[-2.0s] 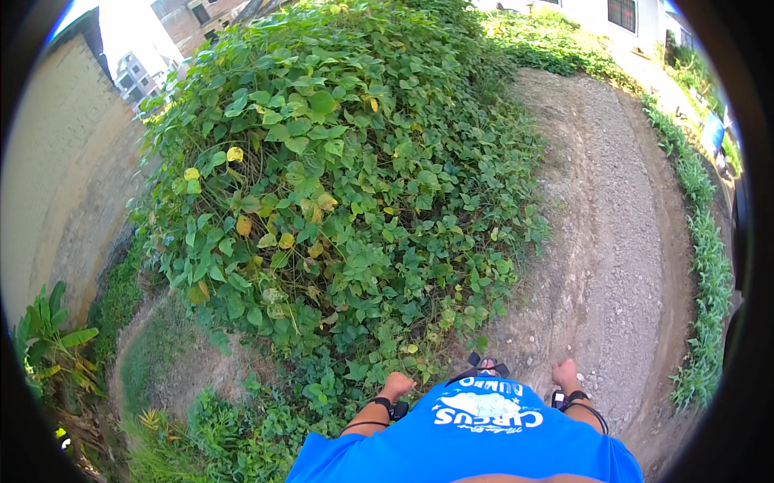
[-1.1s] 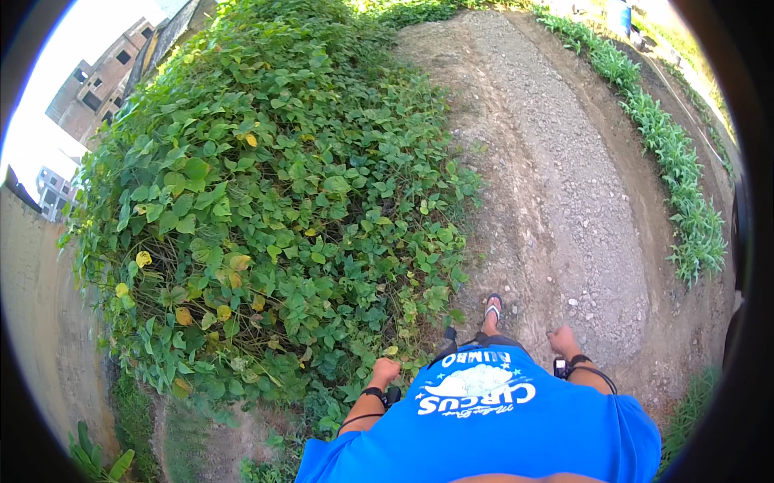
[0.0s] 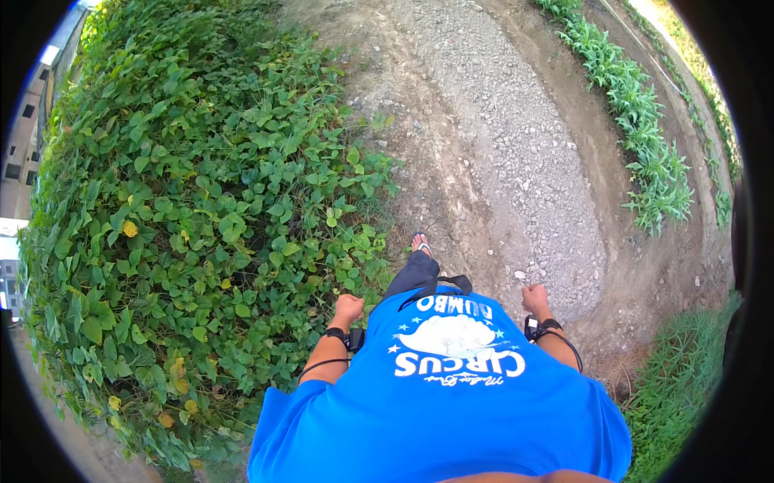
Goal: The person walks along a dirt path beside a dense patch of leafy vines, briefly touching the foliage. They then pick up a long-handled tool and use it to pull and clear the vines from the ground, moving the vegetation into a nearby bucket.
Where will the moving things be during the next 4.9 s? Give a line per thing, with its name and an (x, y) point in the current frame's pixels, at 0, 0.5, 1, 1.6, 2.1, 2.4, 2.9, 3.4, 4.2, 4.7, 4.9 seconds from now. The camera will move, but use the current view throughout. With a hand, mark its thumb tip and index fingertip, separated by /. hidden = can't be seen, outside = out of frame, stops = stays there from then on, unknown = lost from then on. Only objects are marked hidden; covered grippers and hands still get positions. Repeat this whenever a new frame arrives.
left hand: (361, 301)/(361, 310) (379, 201)/(378, 208) (392, 224)/(395, 234) (432, 154)/(428, 162) (432, 186)/(431, 195) (423, 137)/(424, 148) (409, 115)/(409, 125) (376, 63)/(377, 71) (371, 46)/(370, 52) (363, 19)/(363, 23) (361, 23)/(365, 26)
right hand: (523, 285)/(525, 294) (543, 231)/(543, 242) (555, 187)/(558, 195) (570, 186)/(572, 196) (552, 122)/(555, 130) (519, 73)/(524, 80) (500, 62)/(507, 66) (448, 11)/(453, 15) outside outside outside

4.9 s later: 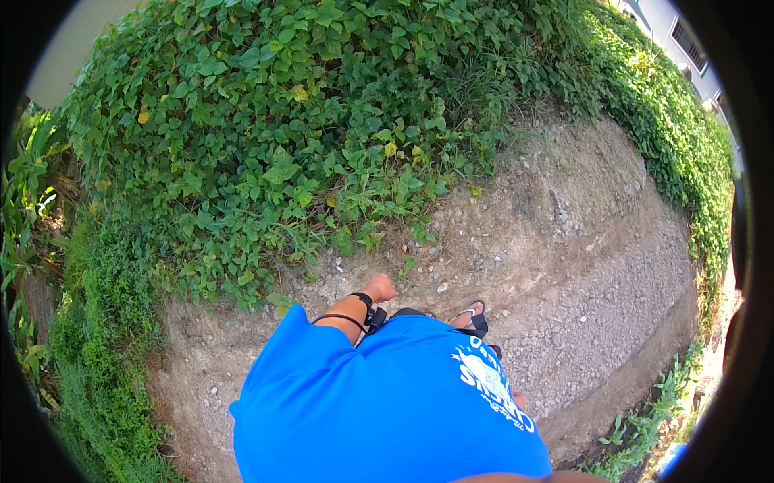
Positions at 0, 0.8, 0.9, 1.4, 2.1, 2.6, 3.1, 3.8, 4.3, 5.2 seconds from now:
left hand: (391, 289)/(383, 295) (429, 269)/(422, 274) (418, 276)/(413, 282) (449, 222)/(447, 230) (442, 129)/(435, 134) (416, 131)/(418, 134) (377, 48)/(375, 49) outside outside outside
right hand: (512, 391)/(510, 396) (563, 324)/(559, 330) (563, 323)/(560, 330) (577, 273)/(575, 278) (576, 184)/(576, 188) (572, 159)/(573, 165) (570, 154)/(570, 158) (573, 129)/(574, 134) (568, 116)/(569, 121) (558, 111)/(559, 116)

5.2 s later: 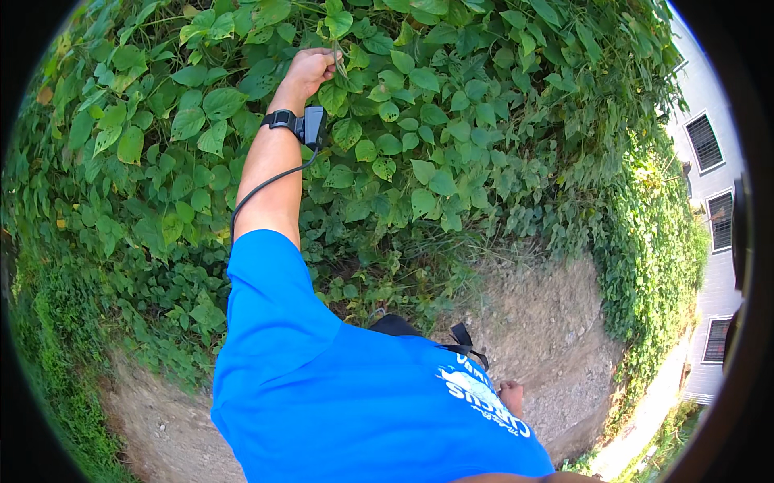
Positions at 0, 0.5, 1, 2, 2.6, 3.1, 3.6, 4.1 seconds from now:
left hand: (340, 52)/(341, 55) (340, 57)/(339, 58) (301, 54)/(293, 55) (219, 41)/(208, 39) (209, 49)/(201, 53) (248, 30)/(211, 8) (259, 28)/(252, 1) (244, 11)/(235, 11)
right hand: (503, 383)/(501, 385) (497, 382)/(495, 385) (496, 372)/(495, 375) (493, 350)/(494, 353) (492, 352)/(491, 356) stops

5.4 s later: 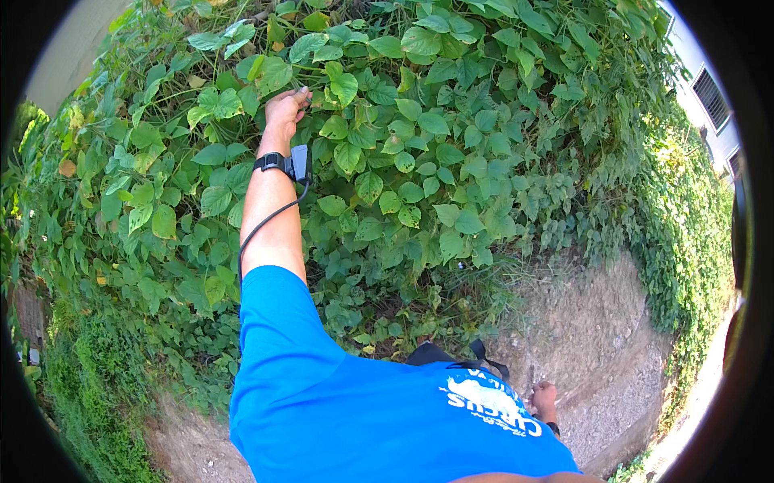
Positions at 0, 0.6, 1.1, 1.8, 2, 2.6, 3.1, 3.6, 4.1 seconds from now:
left hand: (306, 88)/(302, 90) (308, 88)/(305, 90) (299, 89)/(300, 90) (294, 97)/(292, 97) (293, 99)/(285, 100) (324, 206)/(324, 208) (436, 315)/(435, 317) (492, 325)/(490, 327) (524, 303)/(522, 306)
right hand: (535, 386)/(534, 388) (535, 385)/(534, 388) (531, 388)/(529, 391) (535, 384)/(534, 387) (534, 383)/(533, 385) (532, 380)/(531, 382) (541, 402)/(537, 405) (543, 424)/(539, 426) (567, 413)/(563, 417)

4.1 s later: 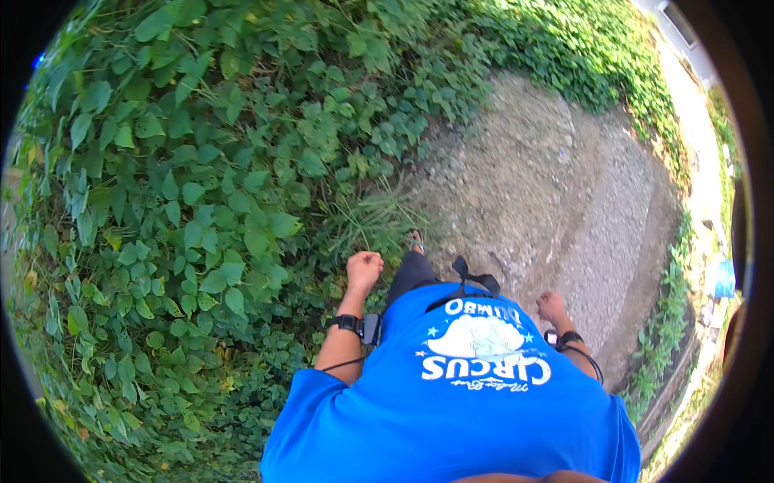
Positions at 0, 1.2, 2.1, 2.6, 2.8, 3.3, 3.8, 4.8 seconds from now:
left hand: (377, 255)/(379, 258) (100, 29)/(100, 35) (93, 40)/(85, 53) (88, 49)/(88, 52) (87, 49)/(86, 55) (92, 46)/(87, 53) (92, 48)/(87, 55) (86, 51)/(89, 51)
right hand: (539, 299)/(539, 304) (530, 162)/(531, 165) (500, 162)/(500, 166) (501, 163)/(502, 168) (499, 160)/(500, 165) stops

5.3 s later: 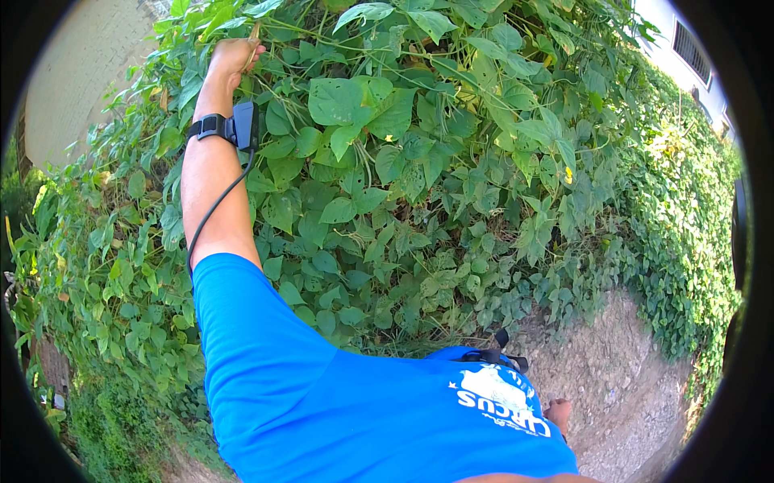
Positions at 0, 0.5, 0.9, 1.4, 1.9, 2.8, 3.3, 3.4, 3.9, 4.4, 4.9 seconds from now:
left hand: (258, 40)/(260, 44) (261, 42)/(252, 41) (265, 38)/(259, 39) (263, 38)/(254, 41) (269, 45)/(244, 44) (439, 117)/(443, 116) (430, 117)/(433, 120) (432, 116)/(435, 118) (434, 117)/(440, 116) (388, 161)/(385, 161) (367, 157)/(358, 160)
right hand: (553, 401)/(551, 404) (553, 399)/(551, 401) (552, 403)/(549, 407) (551, 402)/(549, 406) (553, 404)/(551, 407) (569, 413)/(567, 416) (585, 400)/(584, 403) (585, 399)/(584, 403) (583, 402)/(582, 405) (577, 400)/(576, 403) (575, 395)/(573, 400)

